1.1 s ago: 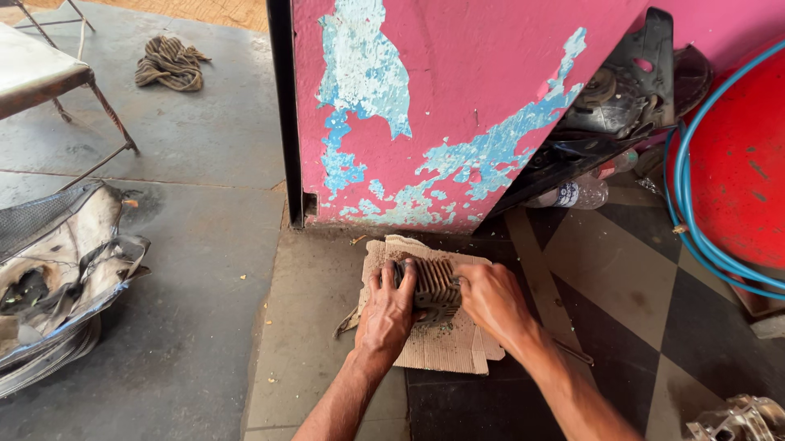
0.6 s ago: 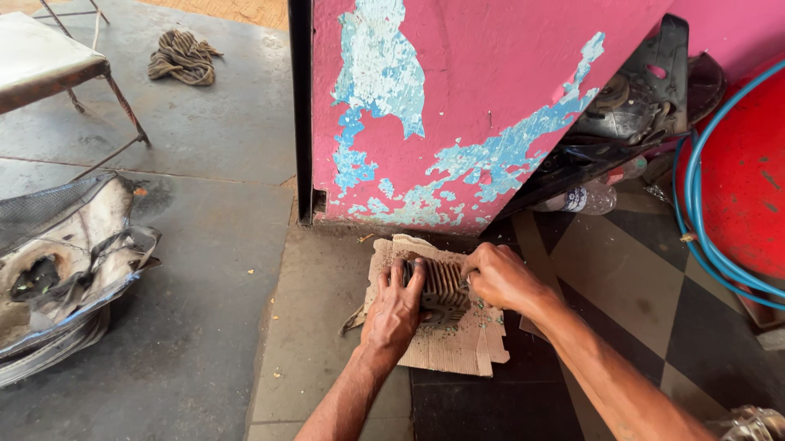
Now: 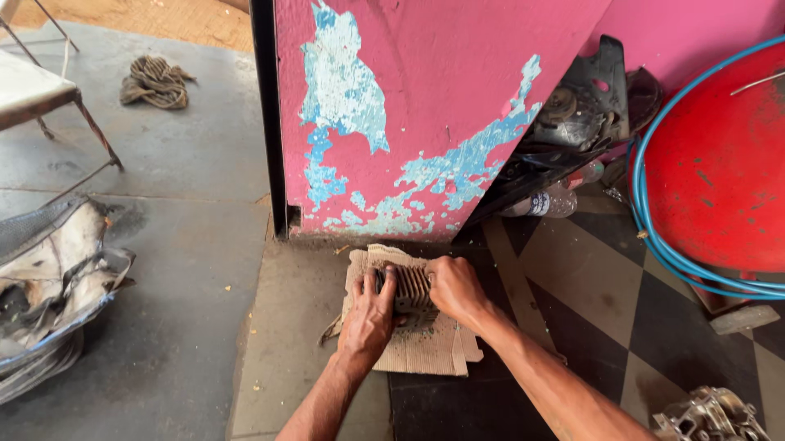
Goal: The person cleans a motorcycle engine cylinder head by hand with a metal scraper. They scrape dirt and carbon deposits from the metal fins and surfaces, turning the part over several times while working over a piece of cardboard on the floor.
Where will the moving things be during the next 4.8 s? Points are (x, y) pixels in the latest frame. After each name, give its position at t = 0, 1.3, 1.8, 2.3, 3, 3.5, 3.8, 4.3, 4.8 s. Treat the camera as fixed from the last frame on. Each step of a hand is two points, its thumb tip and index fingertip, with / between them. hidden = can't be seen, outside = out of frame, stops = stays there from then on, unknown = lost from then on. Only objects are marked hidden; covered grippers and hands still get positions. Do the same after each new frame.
thin metal scraper: (429, 277) (429, 270) (429, 260) (428, 271) (428, 274) (429, 277) (434, 266) (433, 275) (430, 273)
right hand: (443, 281)/(434, 281) (434, 267)/(429, 266) (441, 255)/(429, 249) (440, 265)/(429, 263) (444, 270)/(439, 278) (443, 271)/(428, 269) (441, 266)/(432, 267) (440, 260)/(433, 265) (442, 267)/(433, 273)

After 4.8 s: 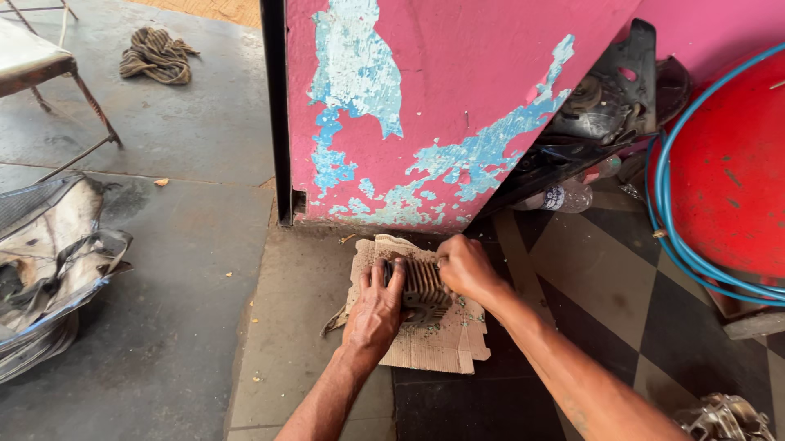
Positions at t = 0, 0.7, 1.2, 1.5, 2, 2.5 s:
thin metal scraper: (439, 267) (447, 268) (446, 271) (434, 274) (437, 283) (441, 264)
right hand: (452, 261)/(442, 267) (456, 264)/(447, 266) (459, 268)/(451, 265) (450, 274)/(442, 271) (440, 274)/(435, 267) (441, 255)/(436, 251)

